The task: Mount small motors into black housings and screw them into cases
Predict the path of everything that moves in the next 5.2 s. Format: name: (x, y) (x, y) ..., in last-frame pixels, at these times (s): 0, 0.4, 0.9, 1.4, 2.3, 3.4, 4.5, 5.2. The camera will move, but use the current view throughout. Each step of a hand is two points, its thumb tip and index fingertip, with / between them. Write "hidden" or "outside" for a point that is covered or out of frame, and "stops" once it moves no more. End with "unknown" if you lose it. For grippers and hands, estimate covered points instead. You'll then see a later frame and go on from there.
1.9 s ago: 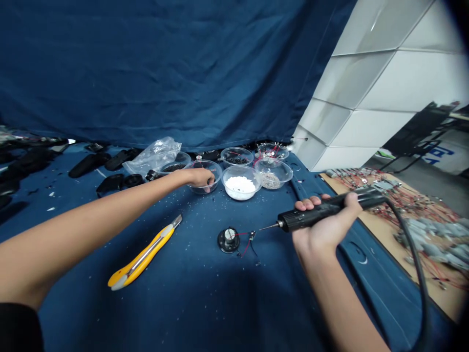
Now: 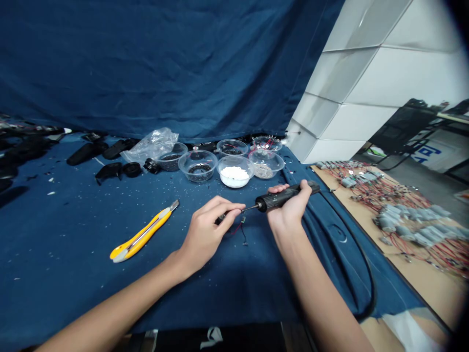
black corded electric screwdriver: (286, 197) (285, 196) (280, 197) (273, 199) (273, 199) (281, 196) (324, 191) (340, 185)
round black housing with wired motor: (221, 220) (221, 220) (221, 220) (221, 220) (221, 220) (223, 214) (237, 212) (235, 215)
left hand: (238, 212)/(247, 208) (234, 212)/(241, 209) (234, 215)/(241, 209) (233, 213)/(242, 207) (233, 211)/(235, 208) (224, 236)/(236, 223) (229, 205)/(239, 198) (228, 206)/(239, 203)
right hand: (303, 180)/(291, 187) (301, 180)/(290, 188) (296, 181)/(285, 189) (287, 184)/(278, 192) (288, 184)/(278, 191) (298, 182)/(288, 190) (340, 183)/(314, 181) (327, 185)/(309, 180)

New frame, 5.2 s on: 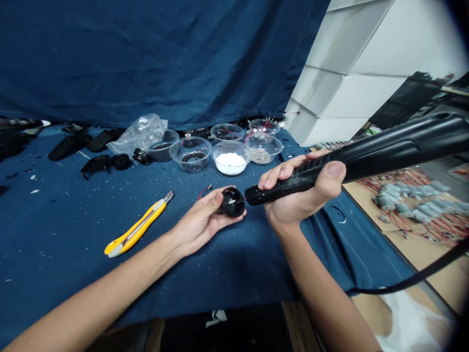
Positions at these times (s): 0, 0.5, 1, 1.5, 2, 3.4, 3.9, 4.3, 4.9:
black corded electric screwdriver: (344, 164) (346, 166) (317, 167) (280, 185) stops
round black housing with wired motor: (232, 202) (232, 203) (221, 203) (222, 208) (220, 208) (213, 201) stops
left hand: (223, 193)/(235, 190) (225, 194)/(235, 189) (231, 218)/(234, 199) (219, 224)/(226, 207) (190, 212)/(192, 199) (165, 175)/(168, 171) (168, 133)/(168, 136) (217, 129)/(219, 130) (229, 138)/(227, 138)
right hand: (333, 163)/(312, 159) (333, 164)/(308, 160) (335, 157)/(319, 163) (270, 188)/(274, 180) (227, 200)/(226, 198) (214, 200)/(212, 191) (216, 200)/(211, 190) (214, 201)/(212, 193) (216, 200)/(214, 192)

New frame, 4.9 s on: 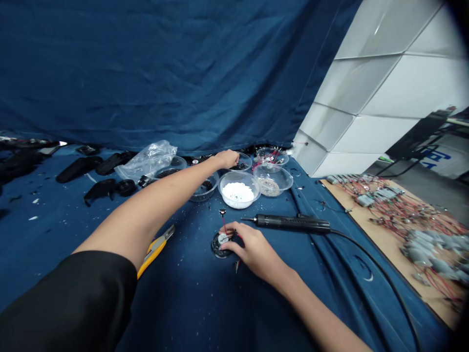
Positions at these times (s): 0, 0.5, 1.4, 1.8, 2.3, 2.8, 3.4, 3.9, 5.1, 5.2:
left hand: (237, 166)/(235, 165) (240, 156)/(237, 157) (212, 250)/(212, 239) (213, 253)/(209, 246) (213, 254)/(216, 253) (217, 256)/(218, 254) (218, 254)/(218, 252) (217, 254)/(216, 249) (218, 258)/(222, 253) (218, 257)/(221, 253)
right hand: (223, 244)/(221, 234) (222, 245)/(221, 234) (223, 249)/(223, 237) (223, 249)/(223, 237) (223, 250)/(223, 238) (224, 250)/(223, 237) (224, 250)/(224, 237) (227, 252)/(226, 237) (233, 256)/(232, 256) (233, 256)/(233, 257)

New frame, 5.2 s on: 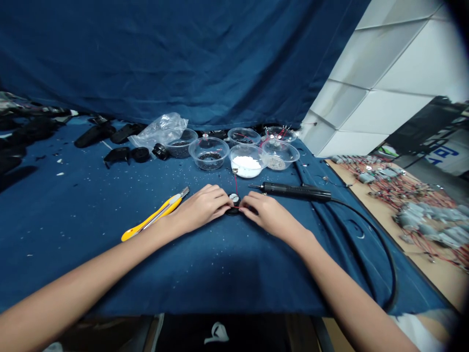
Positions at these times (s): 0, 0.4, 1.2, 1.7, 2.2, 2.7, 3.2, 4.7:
black corded electric screwdriver: (295, 192) (295, 192) (295, 192) (290, 191) (342, 175) (351, 177) (350, 178) (286, 183)
left hand: (229, 208)/(232, 207) (230, 209)/(232, 208) (228, 212)/(230, 211) (226, 212)/(231, 210) (225, 219)/(231, 211) (280, 147)/(278, 149) (291, 155)/(288, 153) (239, 202)/(234, 205)
right hand: (242, 209)/(241, 211) (241, 210)/(241, 212) (242, 206)/(240, 209) (293, 185)/(288, 200) (324, 169)/(327, 171) (341, 167)/(346, 167) (341, 166)/(345, 167) (288, 169)/(291, 173)

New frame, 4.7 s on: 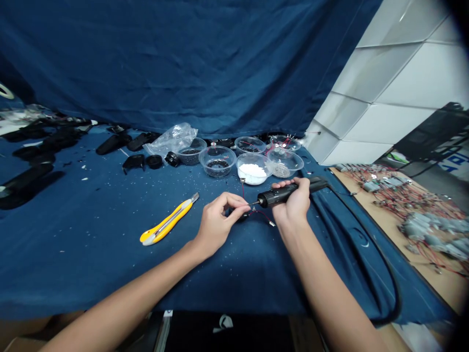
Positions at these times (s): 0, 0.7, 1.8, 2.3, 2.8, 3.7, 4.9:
black corded electric screwdriver: (291, 192) (291, 195) (302, 195) (301, 195) (307, 192) (306, 188) (266, 166)
left hand: (248, 208)/(243, 211) (245, 210)/(246, 211) (238, 216)/(242, 216) stops
right hand: (293, 178)/(296, 182) (293, 182)/(296, 186) (304, 182)/(306, 187) (305, 181)/(306, 185) (305, 180)/(306, 183) (290, 179)/(298, 181) (240, 168)/(256, 162)

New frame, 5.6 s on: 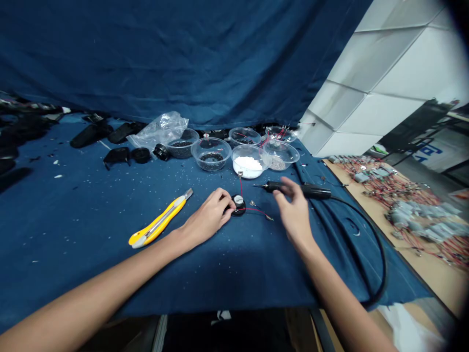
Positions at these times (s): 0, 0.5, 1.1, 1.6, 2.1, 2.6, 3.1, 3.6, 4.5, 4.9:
round black housing with wired motor: (237, 204) (238, 206) (238, 207) (237, 208) (235, 210) (237, 210) (239, 216) (240, 215) (242, 216) (232, 210)
black plastic case: (116, 155) (116, 155) (116, 155) (116, 155) (119, 155) (124, 184) (205, 212) (223, 214) (231, 221) (231, 242)
left hand: (232, 210)/(236, 210) (232, 212)/(236, 210) (204, 186)/(206, 187) (162, 160)/(161, 162) (133, 153)/(124, 153) (124, 196)/(132, 174) (208, 230)/(213, 198) (226, 231)/(233, 220) (243, 218)/(249, 218) (235, 214)/(236, 207)
right hand: (275, 189)/(281, 182) (257, 214)/(254, 209) (232, 210)/(229, 206) (238, 209)/(236, 203) (236, 210)/(232, 203) (237, 211)/(237, 204) (242, 217)/(239, 209) (242, 214)/(242, 209) (236, 231)/(241, 214) (272, 194)/(273, 186)

